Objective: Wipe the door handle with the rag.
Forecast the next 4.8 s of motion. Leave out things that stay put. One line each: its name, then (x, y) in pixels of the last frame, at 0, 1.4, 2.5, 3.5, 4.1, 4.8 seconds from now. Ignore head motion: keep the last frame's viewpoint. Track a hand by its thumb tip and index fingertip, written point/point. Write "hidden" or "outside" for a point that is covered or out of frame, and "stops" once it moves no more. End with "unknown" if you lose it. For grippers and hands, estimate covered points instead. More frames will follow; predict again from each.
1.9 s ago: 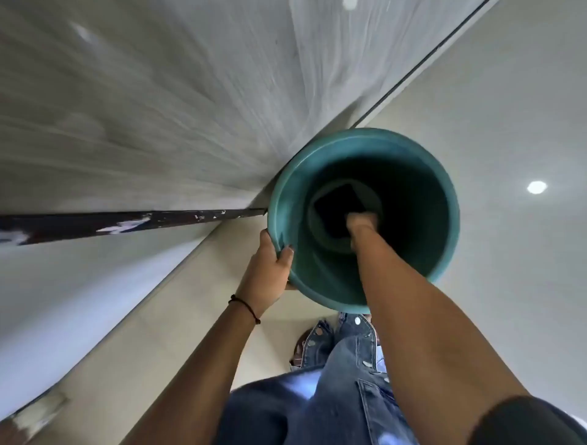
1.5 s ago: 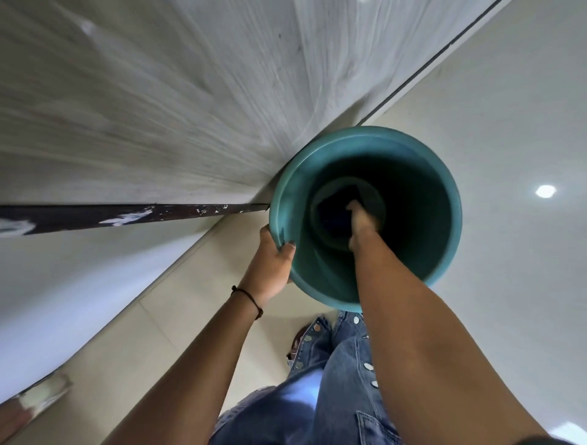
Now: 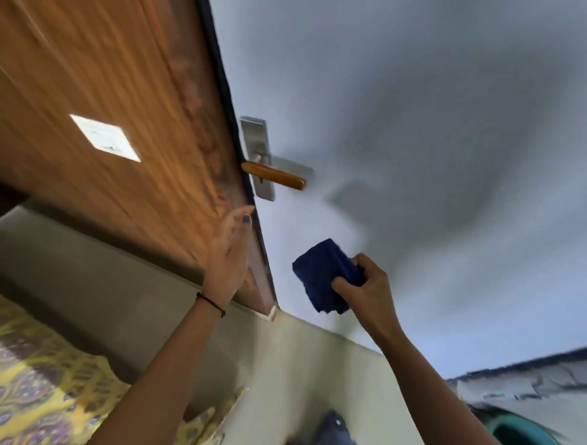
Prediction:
dark blue rag: (326, 275) (229, 147) (256, 161) (228, 164) (209, 161) (257, 186)
left hand: (248, 217)/(255, 207) (216, 141)/(179, 98) (214, 146)/(183, 100) (218, 152)/(193, 107) (215, 154)/(185, 104) (216, 153)/(184, 106)
right hand: (335, 284)/(347, 283) (251, 178)/(259, 154) (292, 185)/(296, 167) (258, 178)/(275, 186) (242, 175)/(245, 171) (290, 201)/(309, 210)

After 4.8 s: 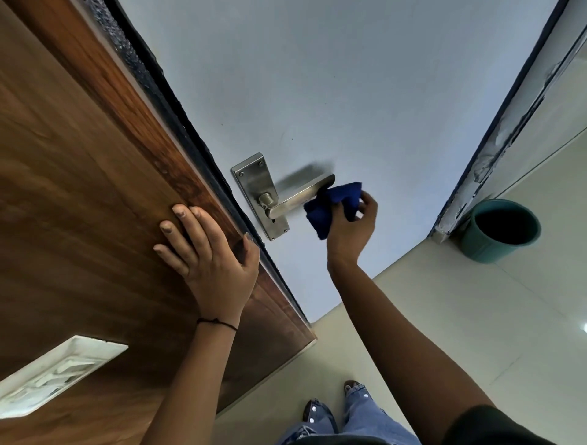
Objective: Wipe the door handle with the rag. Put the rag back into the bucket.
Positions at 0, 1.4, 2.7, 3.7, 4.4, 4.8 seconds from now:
dark blue rag: (332, 207) (330, 190) (287, 252) outside outside outside
left hand: (240, 230)/(190, 205) (239, 230)/(189, 205) (240, 240)/(198, 209) outside outside outside
right hand: (336, 202)/(353, 193) (339, 194)/(333, 165) (283, 246)/(286, 223) outside outside outside

